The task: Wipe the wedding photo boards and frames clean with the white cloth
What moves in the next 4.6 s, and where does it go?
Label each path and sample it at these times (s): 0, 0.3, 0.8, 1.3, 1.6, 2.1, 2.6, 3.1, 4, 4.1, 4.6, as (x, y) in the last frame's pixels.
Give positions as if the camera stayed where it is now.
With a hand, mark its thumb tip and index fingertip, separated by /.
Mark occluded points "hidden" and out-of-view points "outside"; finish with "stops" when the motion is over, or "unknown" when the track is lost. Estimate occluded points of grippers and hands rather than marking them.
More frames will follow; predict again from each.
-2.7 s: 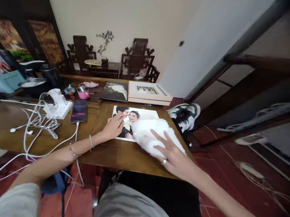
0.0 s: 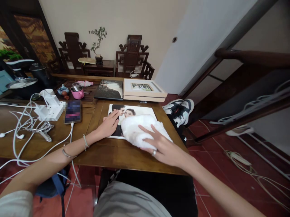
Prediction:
white fluffy cloth: (142, 131) (138, 108) (142, 135) (138, 116) (133, 135) (135, 108) (142, 107) (150, 129) (148, 122) (148, 109) (151, 133)
left hand: (118, 120)/(122, 112) (118, 120)/(122, 113) (118, 120)/(122, 113) (116, 113)/(118, 105) (117, 112)/(118, 106) (119, 120)/(124, 115) stops
right hand: (144, 148)/(141, 147) (132, 114)/(129, 112) (144, 153)/(138, 153) (128, 123)/(125, 119) (132, 153)/(129, 151) (126, 109)/(124, 110) (141, 109)/(138, 111) (143, 147)/(142, 146) (165, 137)/(149, 140) (161, 123)/(149, 126) (164, 154)/(150, 156)

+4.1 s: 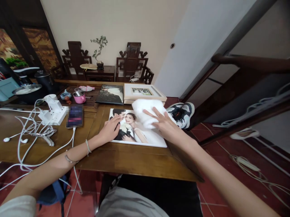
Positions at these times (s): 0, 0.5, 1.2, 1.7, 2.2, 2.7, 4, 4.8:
white fluffy cloth: (149, 113) (151, 137) (148, 119) (148, 125) (150, 133) (139, 111) (135, 139) (129, 110)
left hand: (120, 125)/(124, 120) (119, 124)/(124, 120) (120, 125)/(124, 120) (120, 125)/(123, 118) (120, 125)/(123, 118) (120, 125)/(123, 118) (119, 118)/(122, 113) (120, 124)/(124, 120)
right hand: (161, 127)/(149, 130) (165, 159)/(151, 160) (157, 134)/(144, 133) (159, 141)/(144, 141) (160, 153)/(145, 152) (138, 121)/(129, 118) (149, 158)/(133, 160) (126, 118)/(120, 115)

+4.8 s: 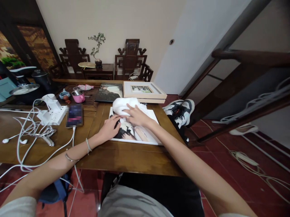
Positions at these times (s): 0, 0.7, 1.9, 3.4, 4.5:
white fluffy cloth: (129, 108) (150, 129) (140, 113) (142, 113) (140, 114)
right hand: (126, 116)/(120, 113) (154, 147)/(149, 148) (138, 124)/(130, 121) (143, 122)/(135, 120) (136, 124)/(129, 121)

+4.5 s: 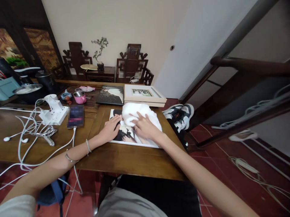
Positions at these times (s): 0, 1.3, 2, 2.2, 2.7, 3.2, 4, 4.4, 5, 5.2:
white fluffy cloth: (140, 117) (150, 125) (151, 116) (153, 140) (147, 112) (145, 132) (151, 128) (148, 116) (143, 114) (141, 114)
right hand: (136, 127)/(129, 123) (149, 136)/(141, 133) (153, 128)/(146, 125) (160, 162)/(152, 165) (146, 119)/(140, 117) (152, 148)/(142, 147) (156, 143)/(147, 143) (147, 125)/(141, 123) (142, 123)/(136, 120) (138, 123)/(132, 121)

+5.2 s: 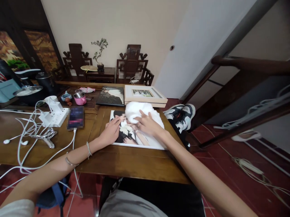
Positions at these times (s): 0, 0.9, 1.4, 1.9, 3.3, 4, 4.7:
white fluffy cloth: (142, 115) (134, 126) (153, 124) hidden (153, 149) (146, 126) (136, 115)
left hand: (119, 126)/(124, 119) (116, 119)/(119, 114) (121, 125)/(124, 120) stops
right hand: (139, 124)/(132, 122) (134, 141)/(126, 140) (155, 137)/(146, 135) unknown

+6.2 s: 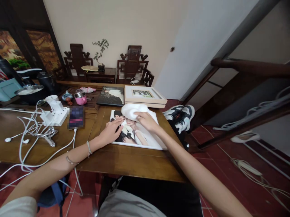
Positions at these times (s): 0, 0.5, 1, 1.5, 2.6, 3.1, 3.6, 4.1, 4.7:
white fluffy cloth: (137, 113) (150, 120) (134, 128) (184, 109) (228, 133) (160, 134) (155, 130) (155, 130) (159, 141)
white wedding photo board with gold stand: (136, 130) (137, 129) (137, 129) (153, 118) (141, 129) (137, 132) (134, 129) (135, 130) (132, 129)
left hand: (123, 126)/(126, 121) (122, 125)/(126, 121) (110, 111)/(114, 107) (119, 118)/(118, 114) (119, 115)/(115, 118) (116, 117)/(112, 119) (118, 125)/(109, 122) (119, 126)/(116, 122) (119, 125)/(119, 119)
right hand: (138, 118)/(130, 117) (151, 129)/(144, 128) (126, 144)/(123, 141) (161, 125)/(169, 133) (198, 144)/(201, 134) (173, 152)/(160, 155) (168, 147)/(150, 146) (168, 146)/(150, 144) (175, 159)/(154, 156)

